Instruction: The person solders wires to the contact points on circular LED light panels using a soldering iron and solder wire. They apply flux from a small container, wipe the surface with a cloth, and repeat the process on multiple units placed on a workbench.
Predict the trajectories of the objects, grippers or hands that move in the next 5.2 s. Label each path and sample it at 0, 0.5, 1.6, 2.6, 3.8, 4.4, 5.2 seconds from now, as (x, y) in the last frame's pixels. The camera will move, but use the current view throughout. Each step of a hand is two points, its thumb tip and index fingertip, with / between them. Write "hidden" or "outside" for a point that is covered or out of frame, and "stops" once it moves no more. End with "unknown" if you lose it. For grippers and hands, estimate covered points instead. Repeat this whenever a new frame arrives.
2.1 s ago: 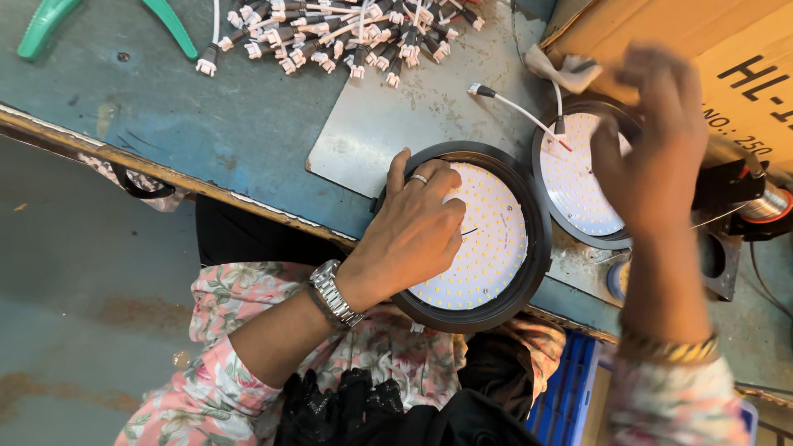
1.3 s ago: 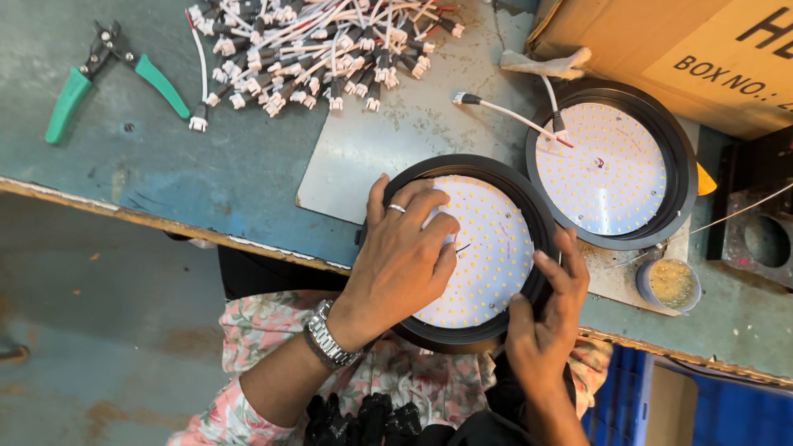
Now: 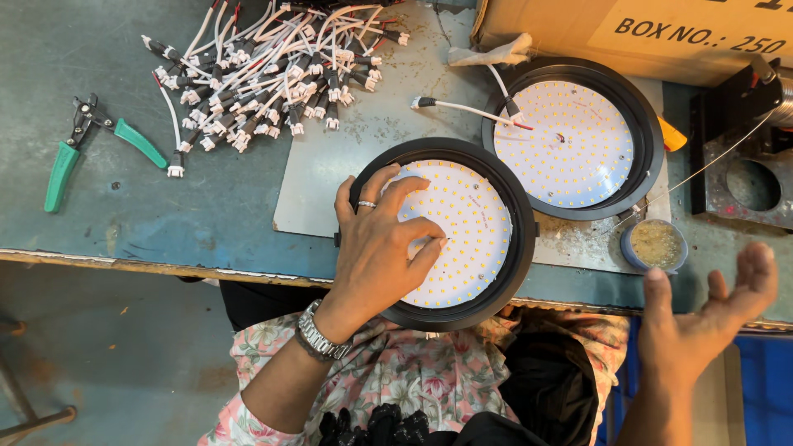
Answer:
round LED panel in black housing: (440, 234) (440, 235) (464, 248) (464, 248) (464, 249) (463, 251) (444, 255)
small blue flux container: (654, 247) (653, 248) (501, 256) (498, 263) (683, 255) (671, 242) (671, 242)
left hand: (440, 245)/(437, 244) (433, 240)/(429, 241) (463, 258)/(453, 250) (465, 260)/(454, 251) (455, 255)/(444, 253) (452, 257)/(443, 257) (442, 263)/(431, 263)
right hand: (651, 274)/(753, 259) (622, 258)/(729, 229) (503, 288)/(575, 198) (504, 296)/(567, 205) (660, 276)/(790, 242) (695, 262)/outside outside

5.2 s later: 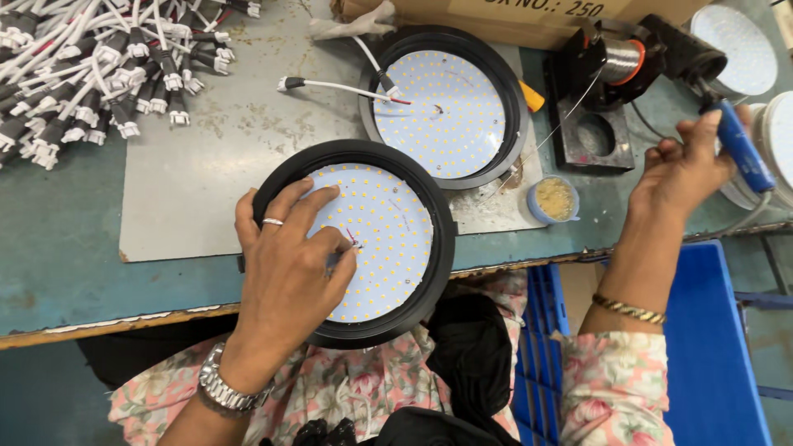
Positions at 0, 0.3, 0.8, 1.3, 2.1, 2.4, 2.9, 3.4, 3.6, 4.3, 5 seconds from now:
round LED panel in black housing: (349, 243) (348, 247) (352, 244) (364, 236) (382, 226) (383, 225) (383, 224) (381, 224) (377, 229) (358, 239) (359, 238)
blue-handled soldering iron: (731, 130) (753, 171) (618, 250) (603, 242) (535, 233) (533, 233) (531, 232) (553, 232) (635, 226) (614, 211) (623, 208)
left hand: (349, 253)/(337, 255) (353, 251)/(341, 250) (350, 244)/(342, 242) (351, 240)/(344, 239) (353, 237)/(349, 233) (353, 237)/(348, 235) (351, 235)/(350, 231) (352, 236)/(349, 232) (352, 238)/(346, 234) (352, 242)/(342, 245) (351, 241)/(341, 246)
right hand: (715, 115)/(733, 112) (761, 149)/(760, 132) (650, 240)/(623, 243) (638, 230)/(614, 237) (523, 222)/(528, 225) (525, 224)/(529, 227) (522, 225)/(525, 228) (572, 224)/(577, 225) (674, 220)/(674, 226) (614, 195)/(609, 198) (619, 190)/(617, 194)

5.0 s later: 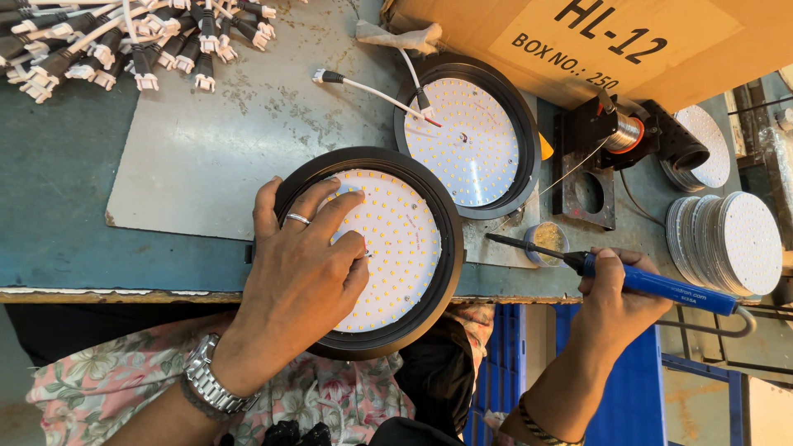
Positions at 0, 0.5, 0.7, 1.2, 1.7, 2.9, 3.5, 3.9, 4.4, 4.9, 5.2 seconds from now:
round LED panel in black housing: (361, 251) (375, 245) (376, 244) (328, 274) (354, 236) (355, 241) (357, 241) (355, 240) (357, 240) (341, 245) (340, 243)
blue-handled soldering iron: (607, 270) (637, 293) (634, 284) (579, 276) (457, 240) (445, 253) (447, 256) (452, 259) (567, 290) (600, 268) (603, 251)
left hand: (361, 256)/(348, 259) (309, 260)/(294, 217) (305, 315)/(247, 237) (271, 239)/(255, 186) (393, 188)/(400, 163) (344, 261)/(343, 257) (346, 254)/(338, 256) (341, 250)/(333, 253) (337, 249)/(334, 253) (340, 252)/(332, 249) (336, 252)/(334, 247)
right hand: (607, 253)/(603, 256) (677, 307)/(657, 303) (646, 292)/(622, 302) (574, 317)/(599, 287) (422, 277)/(446, 251) (424, 290)/(438, 262) (423, 292)/(439, 268) (419, 289)/(447, 270) (507, 291)/(562, 293) (525, 270)/(598, 267) (523, 255)/(598, 250)

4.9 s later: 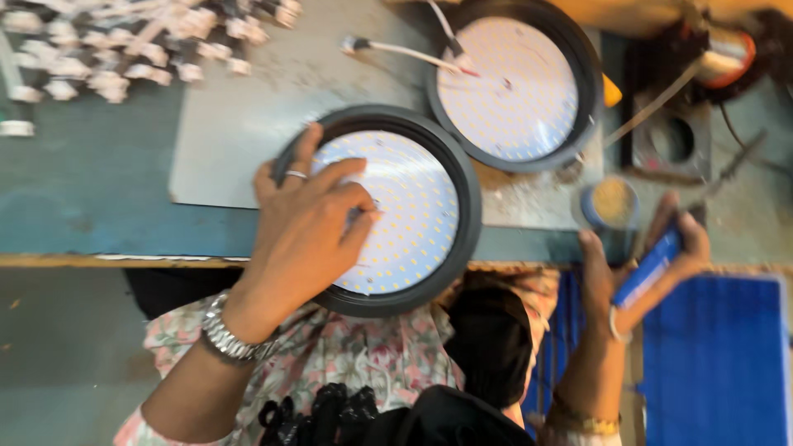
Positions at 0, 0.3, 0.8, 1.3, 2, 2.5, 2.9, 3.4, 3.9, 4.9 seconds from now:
round LED panel in black housing: (375, 211) (373, 209) (387, 204) (383, 200) (383, 199) (381, 199) (389, 198) stops
small blue flux container: (610, 203) (607, 205) (435, 210) (400, 204) (402, 204) (405, 204) (452, 206) (621, 194) (622, 188) (622, 188)
blue-handled soldering iron: (684, 225) (687, 203) (511, 153) (469, 143) (466, 143) (465, 143) (523, 152) (712, 199) (716, 232) (567, 188)
left hand: (372, 216)/(365, 214) (367, 216)/(365, 211) (379, 206)/(374, 191) (366, 202)/(372, 190) (363, 204)/(371, 189) (360, 199)/(368, 184) (381, 206)/(377, 189) (377, 205)/(373, 199) (377, 208)/(373, 209) (378, 205)/(371, 198)
right hand: (587, 232)/(681, 224) (583, 215)/(679, 202) (447, 247)/(499, 169) (427, 242)/(455, 155) (422, 244)/(451, 156) (421, 242)/(449, 154) (459, 244)/(520, 160) (602, 217)/(705, 194) (649, 220)/(717, 202) (569, 171)/(560, 174)

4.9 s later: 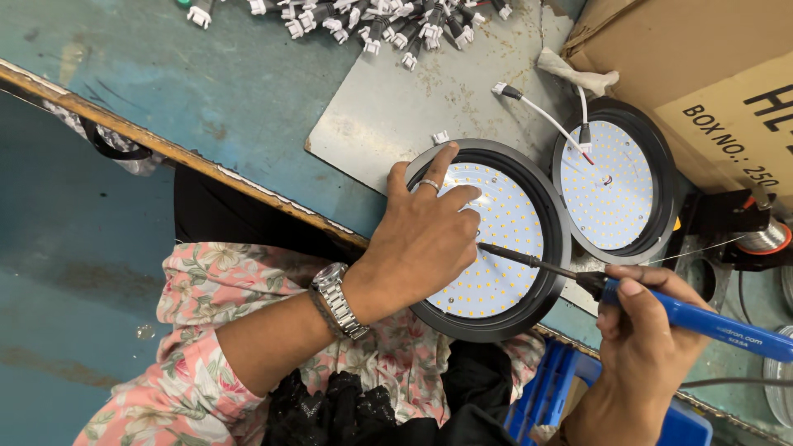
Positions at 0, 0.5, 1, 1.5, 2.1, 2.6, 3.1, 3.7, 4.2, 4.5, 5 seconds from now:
round LED panel in black housing: (481, 240) (479, 240) (479, 240) (476, 239) (476, 239) (477, 240) (476, 240) (476, 243) (458, 247) stops
blue-handled soldering iron: (626, 296) (628, 298) (630, 302) (627, 297) (626, 298) (626, 297) (623, 299) (636, 375) (534, 382) (529, 378) (545, 385)
left hand: (465, 241)/(458, 231) (464, 240)/(459, 231) (466, 244)/(461, 231) (464, 239)/(459, 234) (463, 237)/(457, 237) (464, 238)/(457, 237) (465, 241)/(455, 241) (466, 246)/(458, 234) (458, 253)/(446, 248) stops
right hand: (634, 283)/(625, 282) (622, 285)/(615, 279) (630, 292)/(622, 284) (623, 284)/(613, 277) (624, 285)/(614, 277) (627, 286)/(617, 280) (619, 287)/(610, 279) (665, 407)/(651, 389) (508, 386)/(529, 382) (504, 382)/(525, 381) (518, 391)/(546, 394)

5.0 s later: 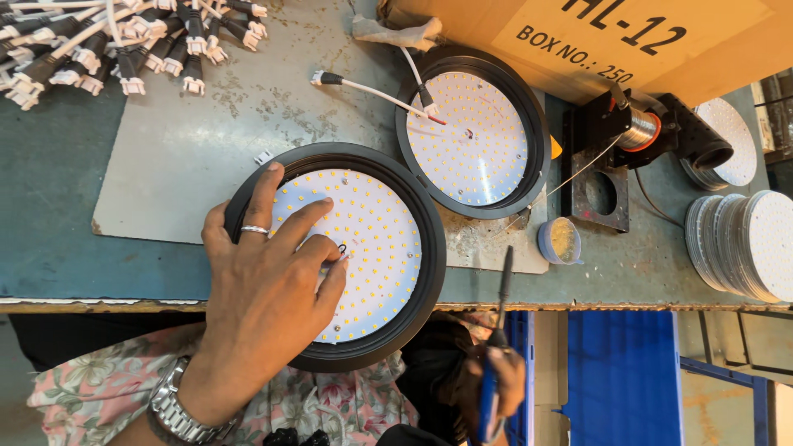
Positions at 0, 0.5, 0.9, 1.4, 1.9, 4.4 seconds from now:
round LED panel in black housing: (335, 256) (337, 254) (333, 251) (333, 249) (334, 249) outside
blue-handled soldering iron: (497, 346) (576, 305) (513, 269) (508, 267) (516, 272) hidden
left hand: (337, 263)/(325, 257) (337, 255)/(326, 251) (332, 252)/(325, 252) (332, 253)/(322, 255) (331, 251)/(324, 253) (378, 67)/(370, 41)
right hand: (474, 362)/(500, 354) (611, 320)/(587, 312) (516, 259)/(506, 264) (506, 257)/(503, 261) (523, 262)/(522, 266) unknown

